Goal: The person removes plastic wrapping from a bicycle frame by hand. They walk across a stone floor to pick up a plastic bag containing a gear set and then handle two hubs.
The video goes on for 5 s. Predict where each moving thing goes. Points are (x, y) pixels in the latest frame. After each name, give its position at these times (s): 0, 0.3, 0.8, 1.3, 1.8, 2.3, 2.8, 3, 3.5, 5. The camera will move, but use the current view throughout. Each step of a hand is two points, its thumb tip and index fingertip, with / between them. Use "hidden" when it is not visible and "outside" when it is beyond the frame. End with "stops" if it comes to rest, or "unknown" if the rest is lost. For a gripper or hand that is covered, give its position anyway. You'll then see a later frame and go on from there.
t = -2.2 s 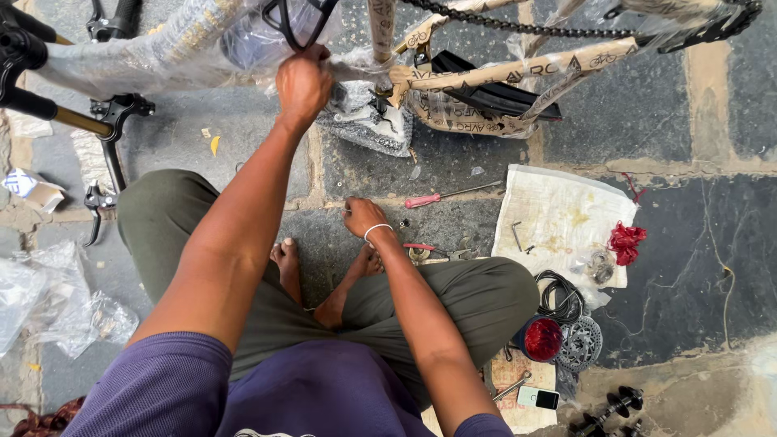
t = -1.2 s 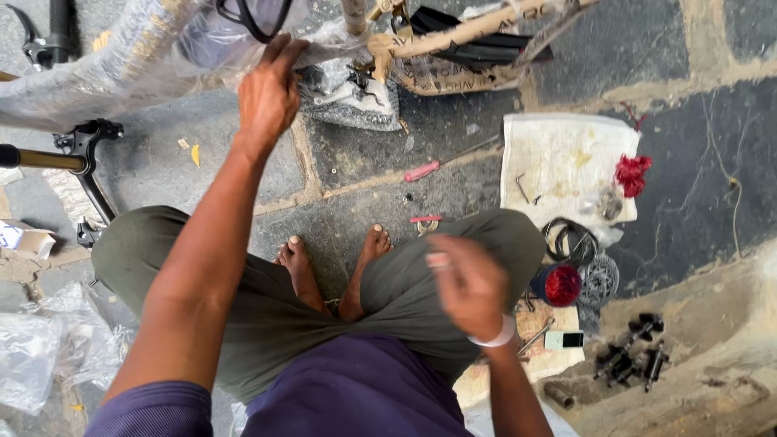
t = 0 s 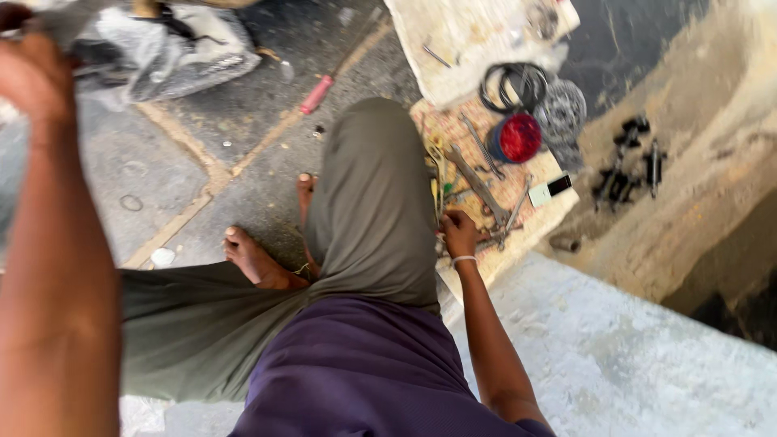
right hand: (443, 213)/(442, 210) (457, 180)/(457, 176) (463, 153)/(466, 142) (463, 165)/(467, 153) (415, 138)/(425, 115) (313, 137)/(304, 119) (326, 256)/(327, 230) (268, 353)/(278, 310) outside unknown

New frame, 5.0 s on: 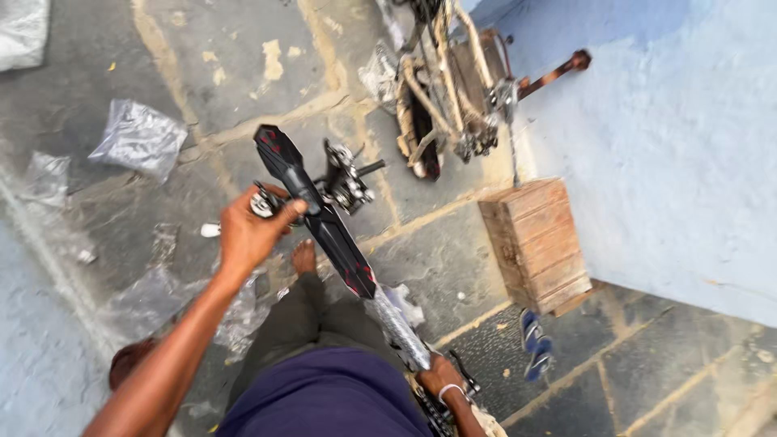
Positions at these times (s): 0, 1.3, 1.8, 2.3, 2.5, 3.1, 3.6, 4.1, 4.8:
plastic-wrapped bicycle frame: (391, 318) (367, 48) (359, 23) stops
left hand: (308, 202)/(290, 198) outside outside (410, 138)/(429, 136) (428, 162)/(439, 152) (442, 197)/(456, 177) (511, 359)/(515, 349) outside outside
right hand: (424, 374)/(430, 364) (393, 58)/(398, 64) (339, 81)/(347, 91) (177, 206)/(166, 203) (200, 242)/(199, 242) (263, 359)/(255, 360) outside outside outside

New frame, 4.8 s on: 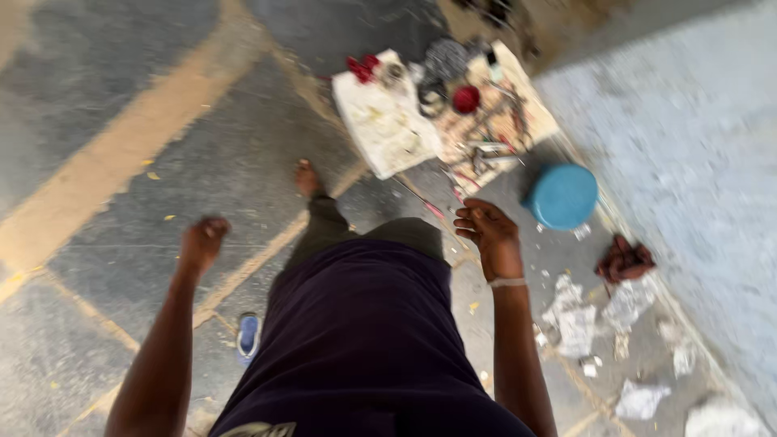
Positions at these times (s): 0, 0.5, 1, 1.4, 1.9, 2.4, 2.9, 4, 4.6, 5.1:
clear plastic bag: hidden hidden hidden hidden hidden hidden hidden (733, 426) (733, 426) outside
left hand: (228, 232)/(226, 228) (203, 186)/(202, 183) (318, 132)/(320, 135) (424, 266)/(413, 263) (592, 293)/(582, 283) (686, 418)/(681, 407) (644, 431)/(633, 418) outside outside outside
right hand: (480, 220)/(471, 211) (585, 279)/(547, 247) outside outside outside outside outside outside outside outside

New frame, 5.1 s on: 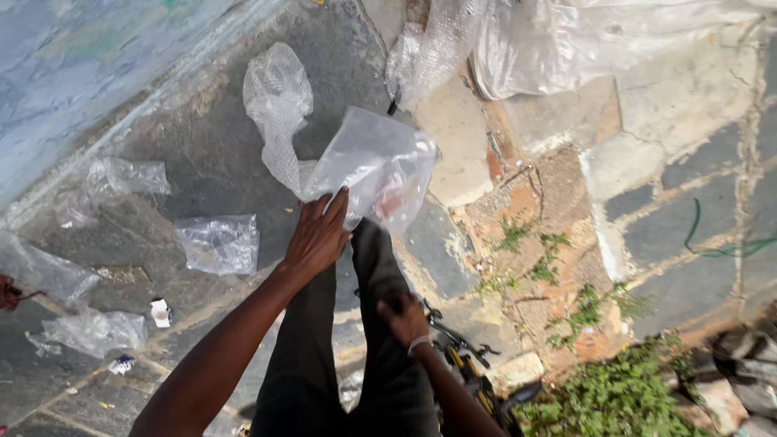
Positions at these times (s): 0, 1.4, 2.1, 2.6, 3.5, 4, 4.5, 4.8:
clear plastic bag: (374, 168) outside outside outside outside outside outside outside
left hand: (346, 234)/(342, 195) outside outside outside outside outside outside outside
right hand: (388, 300)/(398, 292) outside outside outside outside outside outside outside

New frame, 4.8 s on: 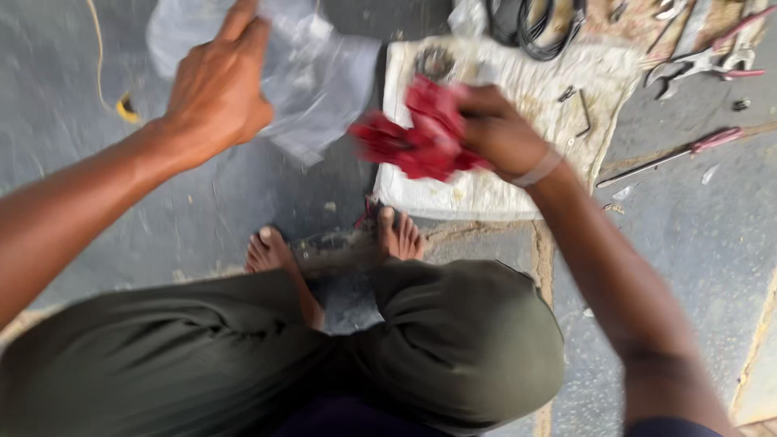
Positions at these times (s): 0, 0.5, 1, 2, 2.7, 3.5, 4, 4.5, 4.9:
clear plastic bag: (285, 73) (313, 83) (308, 95) (312, 100) (304, 77) (285, 79) (280, 95) (299, 93) (294, 96)
bunch of red plastic parts: (419, 131) (279, 89) (268, 90) (306, 124) (271, 109) hidden hidden hidden hidden
metal freewheel sprocket: (433, 62) (433, 62) (328, 119) (334, 117) hidden hidden hidden hidden hidden
small plastic packet of parts: (481, 82) (481, 82) (461, 64) (456, 112) (316, 79) hidden hidden hidden hidden
stack of silver brake discs: outside outside outside outside outside (353, 76) (274, 88) (271, 85) (265, 92)
coiled black cables: (537, 18) (537, 18) (537, 18) (537, 18) (537, 18) (537, 18) (537, 18) (538, 5) (558, 5)
left hand: (250, 101)/(261, 31) (240, 118)/(252, 39) (281, 135)/(292, 72) (298, 138)/(306, 58) (257, 132)/(247, 40) (297, 116)/(260, 29) (278, 130)/(273, 31) (267, 131)/(270, 89) (266, 139)/(276, 85)
right hand: (442, 128)/(428, 124) (423, 101)/(411, 77) (449, 85)/(465, 53) (455, 110)/(449, 95) outside (400, 91)/(390, 80) (299, 90)/(298, 81) (499, 30)/outside (564, 12)/outside

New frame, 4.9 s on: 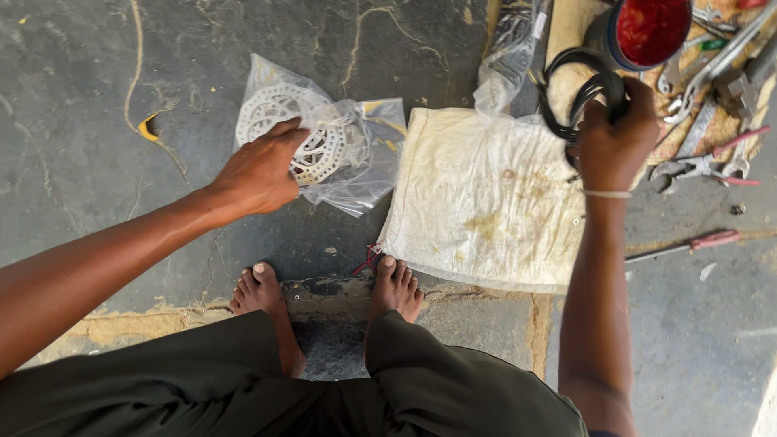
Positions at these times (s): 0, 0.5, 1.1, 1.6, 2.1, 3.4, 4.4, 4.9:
clear plastic bag: (318, 140) (301, 148) (306, 144) (321, 137) (332, 143) (309, 143) (367, 157) (455, 197)
bunch of red plastic parts: hidden hidden hidden hidden hidden (247, 166) (302, 210) (394, 235)
stack of silver brake discs: (291, 134) (278, 129) (288, 121) (301, 121) (323, 142) (301, 132) (340, 171) (443, 214)
coiled black cables: (583, 97) (333, 157) (329, 169) (314, 139) (334, 137) (313, 118) (358, 147) (460, 199)
left hand: (282, 177)/(302, 127) (301, 177)/(305, 114) (295, 183)/(316, 117) (302, 181)/(325, 120) (302, 177)/(321, 124) (336, 205)/(322, 151) (312, 116)/(302, 120) (473, 143)/(448, 140)
right hand: (588, 104)/(621, 76) (359, 167)/(362, 152) (333, 162)/(343, 161) (336, 160)/(345, 142) (598, 205)/(605, 204) (378, 157)/(392, 175) (424, 209)/(417, 216) (564, 198)/(577, 194)

